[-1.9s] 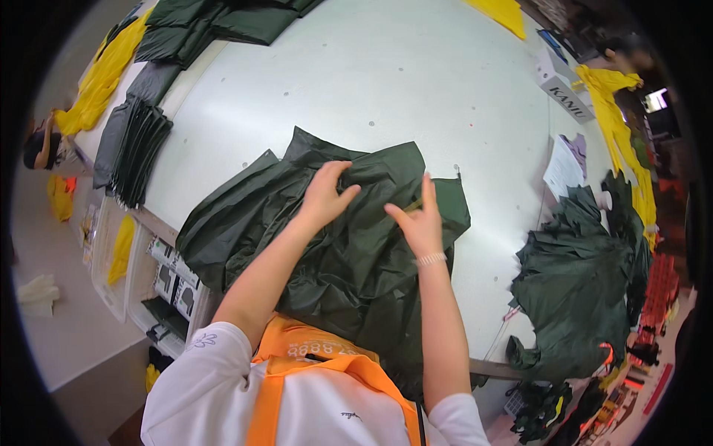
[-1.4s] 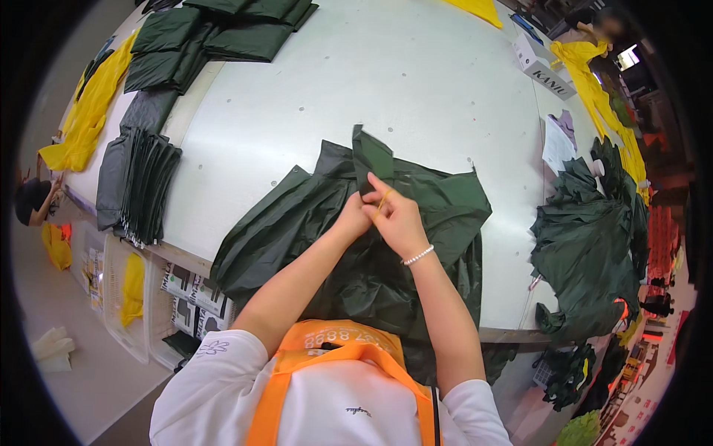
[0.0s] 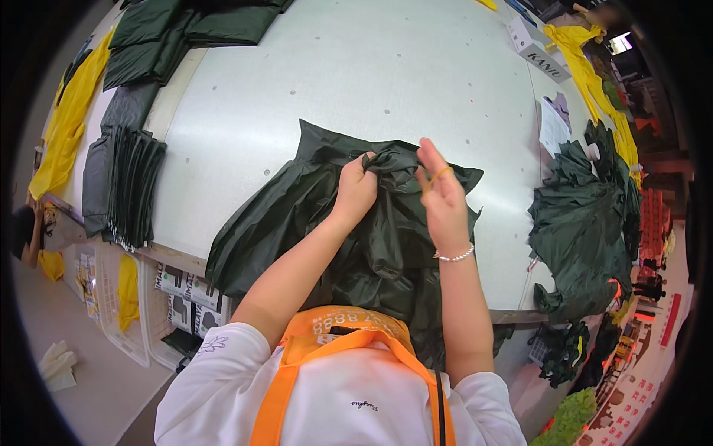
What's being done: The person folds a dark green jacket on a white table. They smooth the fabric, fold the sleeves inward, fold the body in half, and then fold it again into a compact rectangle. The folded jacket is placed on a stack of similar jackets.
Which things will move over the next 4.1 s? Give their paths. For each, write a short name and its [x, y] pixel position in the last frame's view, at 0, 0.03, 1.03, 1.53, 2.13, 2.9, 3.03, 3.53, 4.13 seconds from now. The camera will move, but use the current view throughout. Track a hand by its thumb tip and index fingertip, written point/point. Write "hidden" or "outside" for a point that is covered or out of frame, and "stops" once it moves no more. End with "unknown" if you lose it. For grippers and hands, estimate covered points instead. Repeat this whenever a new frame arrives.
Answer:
dark green jacket: [356, 229] [356, 229] [351, 234] [349, 236] [348, 237] [359, 237] [358, 236] [359, 243] [367, 241]
yellow rubber band: [439, 175] [442, 175] [403, 188] [400, 197] [396, 194] [435, 197] [411, 211] [392, 220] [414, 202]
left hand: [371, 166]/[383, 164] [371, 165]/[383, 163] [399, 216]/[401, 192] [393, 222]/[399, 208] [389, 212]/[387, 199] [378, 205]/[371, 191] [382, 213]/[380, 204] [390, 217]/[397, 206] [388, 193]/[384, 181]
right hand: [417, 187]/[421, 145] [426, 184]/[428, 143] [397, 201]/[406, 194] [395, 215]/[398, 203] [389, 210]/[391, 197] [451, 185]/[429, 164] [421, 212]/[418, 175] [397, 232]/[411, 209] [434, 207]/[446, 206]

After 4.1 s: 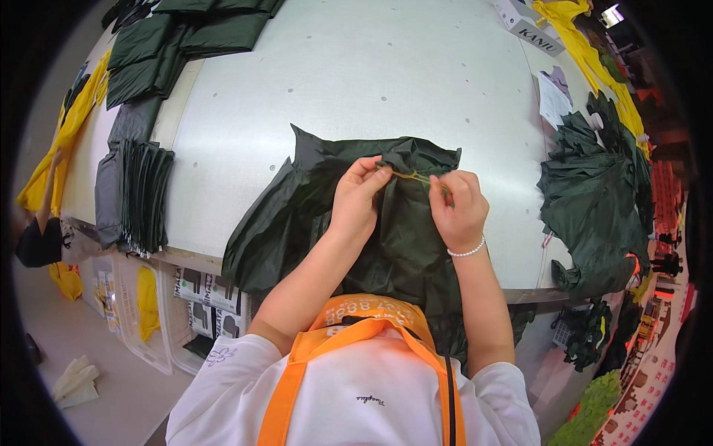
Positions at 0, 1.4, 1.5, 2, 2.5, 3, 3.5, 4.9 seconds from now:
dark green jacket: [373, 223] [370, 229] [373, 229] [376, 232] [364, 239] [362, 219] [382, 237] [322, 358]
left hand: [386, 171]/[382, 160] [384, 177]/[381, 165] [389, 179]/[389, 167] [409, 189]/[412, 178] [401, 199]/[375, 144] [255, 244]/[229, 229] [385, 314]/[392, 301] [339, 367]/[336, 356]
right hand: [434, 180]/[444, 176] [414, 164]/[465, 117] [403, 179]/[450, 117] [410, 185]/[428, 128] [416, 189]/[429, 133] [440, 271]/[481, 252] [376, 303]/[404, 270] [355, 392]/[362, 353]

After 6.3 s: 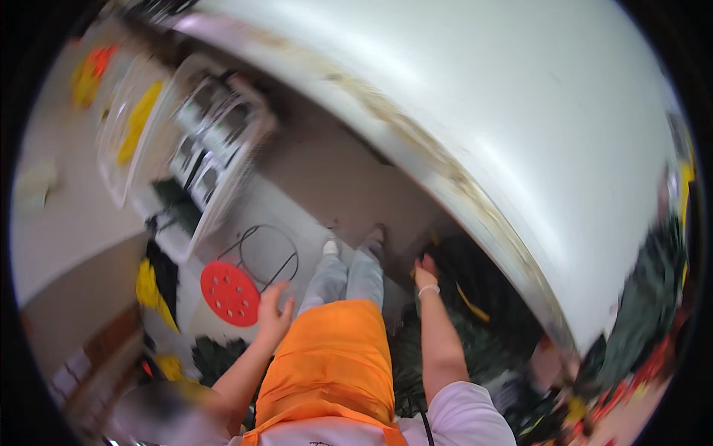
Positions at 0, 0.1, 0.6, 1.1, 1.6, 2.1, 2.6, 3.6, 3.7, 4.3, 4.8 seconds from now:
dark green jacket: hidden hidden [428, 361] [402, 371] [430, 444] outside hidden hidden hidden [573, 103] [528, 129]
left hand: [293, 298]/[289, 282] [300, 272]/[296, 247] [510, 240]/[536, 196] [515, 228]/[535, 185] [502, 247]/[540, 220] outside unknown
right hand: [419, 262]/[427, 256] [430, 310]/[440, 310] [471, 351]/[476, 355] [428, 393]/[431, 393] outside unknown

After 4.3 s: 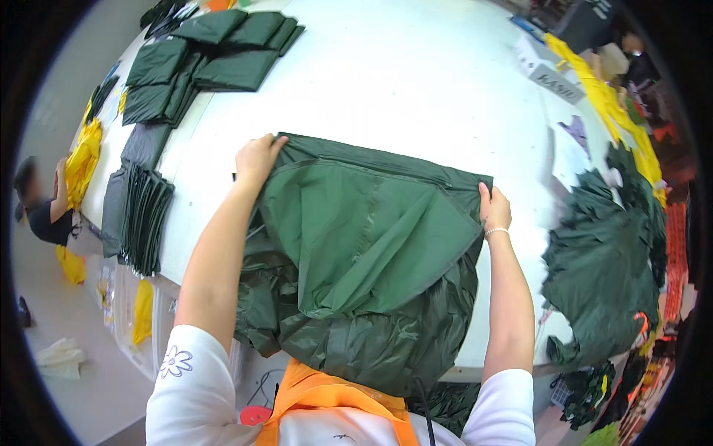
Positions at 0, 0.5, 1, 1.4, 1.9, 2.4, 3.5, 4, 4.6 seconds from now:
dark green jacket: [362, 262] [368, 270] [366, 257] [357, 255] [355, 245] [349, 249] [352, 254] stops
pink thread snips: [545, 316] [545, 316] [547, 320] [458, 200] [388, 184] [398, 187] [401, 185] [398, 186] [385, 179]
left hand: [284, 141]/[267, 151] [299, 159]/[283, 166] [319, 159]/[313, 147] [368, 193]/[367, 188] [369, 187]/[367, 186] [382, 199]/[381, 192] [377, 189]/[375, 186] [372, 197]/[374, 189] [371, 187]/[371, 185]
right hand: [481, 188]/[486, 202] [499, 221]/[509, 219] [545, 327]/[547, 327] [464, 220]/[470, 213] [392, 200]/[397, 193] [402, 202]/[407, 196] [402, 199]/[407, 193] [399, 202]/[404, 195] [388, 198]/[394, 194]

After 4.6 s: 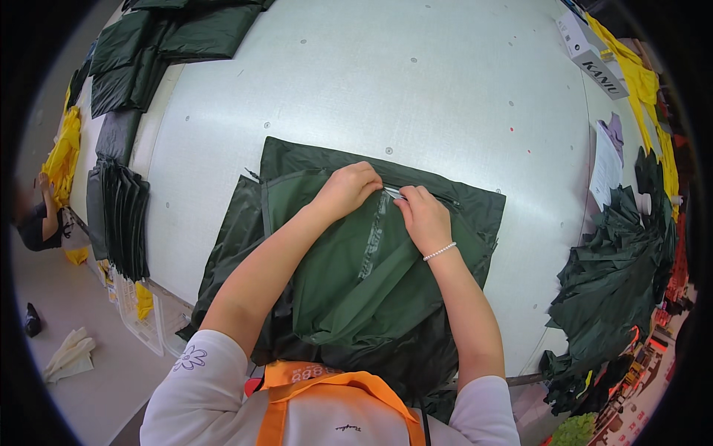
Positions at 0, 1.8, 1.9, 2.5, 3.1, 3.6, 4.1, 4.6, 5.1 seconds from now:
dark green jacket: [356, 265] [355, 265] [355, 265] [346, 273] [355, 280] [324, 303] [326, 314] [338, 303] [337, 291]
pink thread snips: [396, 194] [393, 189] [394, 188] [406, 199] [527, 314] [517, 345] stops
left hand: [376, 185]/[377, 183] [380, 181]/[376, 177] [380, 180]/[376, 176] [263, 325]/[242, 318] [304, 326]/[311, 313] [333, 318]/[343, 310] [300, 326]/[305, 301] [252, 268]/[245, 263] [350, 333]/[349, 321]
right hand: [398, 202]/[405, 197] [391, 192]/[398, 191] [391, 192]/[397, 191] [394, 199]/[400, 193] [521, 316]/[531, 312] [362, 357]/[363, 345] [385, 303]/[380, 291] [458, 315]/[462, 306] [451, 290]/[453, 296]

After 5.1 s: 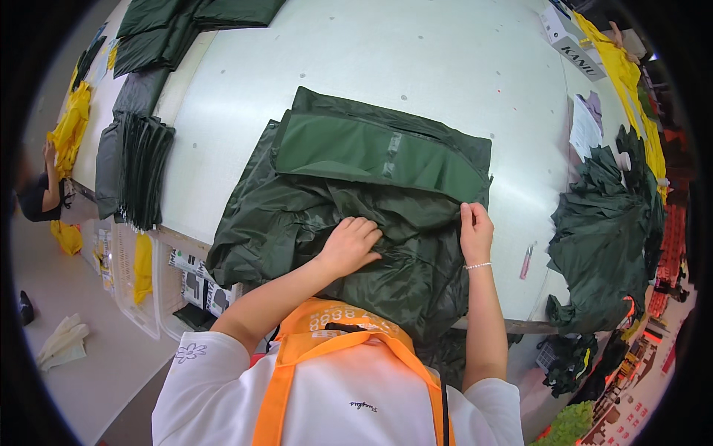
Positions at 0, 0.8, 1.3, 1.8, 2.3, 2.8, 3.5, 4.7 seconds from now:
pink thread snips: [527, 261] [528, 254] [512, 204] [407, 196] [428, 191] [410, 209] [411, 203] [450, 192]
left hand: [375, 252]/[374, 238] [383, 153]/[398, 190] [379, 183]/[383, 188] [386, 199]/[387, 199] [393, 198]/[391, 198] [395, 203]/[391, 205] [399, 204]/[398, 203] [389, 191]/[388, 197]
right hand: [464, 206]/[465, 215] [525, 256]/[533, 256] [497, 199]/[506, 192] [396, 194]/[401, 189] [421, 193]/[426, 183] [405, 197]/[405, 190] [412, 195]/[413, 188] [426, 182]/[421, 187]

